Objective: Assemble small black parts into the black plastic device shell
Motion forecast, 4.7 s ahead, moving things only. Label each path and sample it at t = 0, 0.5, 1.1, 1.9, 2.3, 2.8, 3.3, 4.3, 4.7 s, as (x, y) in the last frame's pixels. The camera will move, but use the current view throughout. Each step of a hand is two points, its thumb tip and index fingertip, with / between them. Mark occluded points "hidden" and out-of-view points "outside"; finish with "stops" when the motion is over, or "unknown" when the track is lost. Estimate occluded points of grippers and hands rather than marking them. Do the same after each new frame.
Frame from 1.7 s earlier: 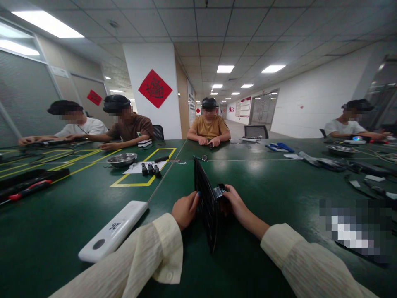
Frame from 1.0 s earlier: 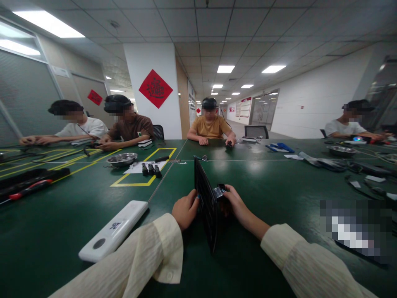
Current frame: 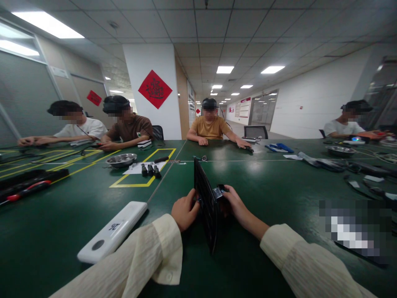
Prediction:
left hand: (198, 201)/(198, 198) (198, 201)/(198, 196) (197, 200)/(199, 197) (197, 198)/(198, 195) (199, 197)/(200, 203) (199, 198)/(198, 206) (200, 198)/(199, 209) (198, 198)/(198, 199) (199, 199)/(199, 199)

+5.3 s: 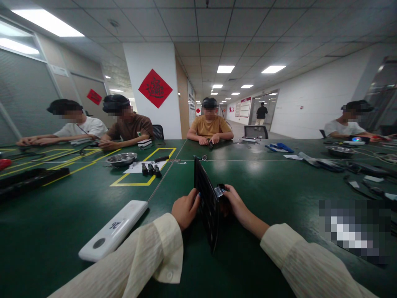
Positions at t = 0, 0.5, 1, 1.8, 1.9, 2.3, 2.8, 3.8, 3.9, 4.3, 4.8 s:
left hand: (199, 196)/(198, 197) (200, 197)/(200, 202) (201, 198)/(200, 206) (200, 196)/(200, 202) (199, 196)/(200, 201) (200, 196)/(199, 205) (200, 196)/(200, 205) (198, 196)/(198, 197) (198, 196)/(198, 198) (198, 196)/(198, 201) (199, 197)/(199, 198)

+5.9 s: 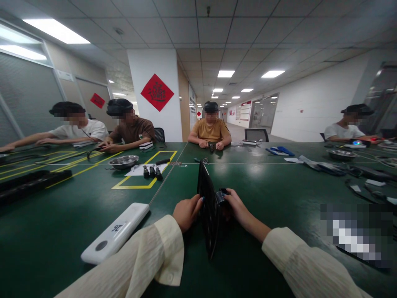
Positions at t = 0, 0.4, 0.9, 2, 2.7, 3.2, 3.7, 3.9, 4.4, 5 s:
left hand: (202, 200)/(201, 206) (203, 203)/(202, 200) (202, 201)/(203, 199) (199, 202)/(201, 195) (200, 199)/(202, 198) stops

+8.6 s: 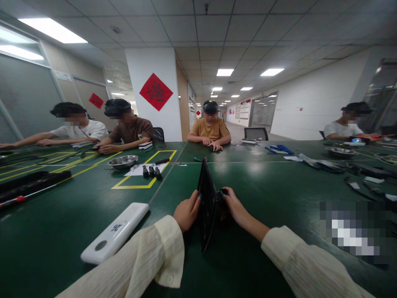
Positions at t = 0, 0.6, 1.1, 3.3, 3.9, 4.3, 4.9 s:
black plastic device shell with mounting bracket: (208, 204) (208, 205) (208, 204) (200, 213) (202, 222) (200, 225) (201, 219)
right hand: (222, 195)/(221, 191) (222, 195)/(220, 191) (222, 194)/(221, 191) (220, 199)/(223, 180) (216, 199)/(218, 182) (201, 212)/(205, 187) (197, 275)/(182, 239)

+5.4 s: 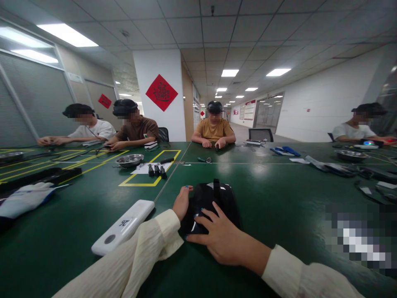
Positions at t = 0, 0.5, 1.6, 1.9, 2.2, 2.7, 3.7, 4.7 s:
black plastic device shell with mounting bracket: (212, 209) (219, 207) (277, 188) (290, 187) (302, 187) (307, 187) (311, 188) (315, 188)
left hand: (185, 187)/(192, 189) (186, 189)/(191, 191) (190, 189)/(195, 196) stops
right hand: (204, 247)/(185, 239) (201, 241)/(189, 230) (260, 194)/(258, 184) (272, 192)/(269, 182) (280, 190)/(279, 183) (289, 190)/(288, 184) (295, 192)/(293, 186) (299, 179)/(305, 176)

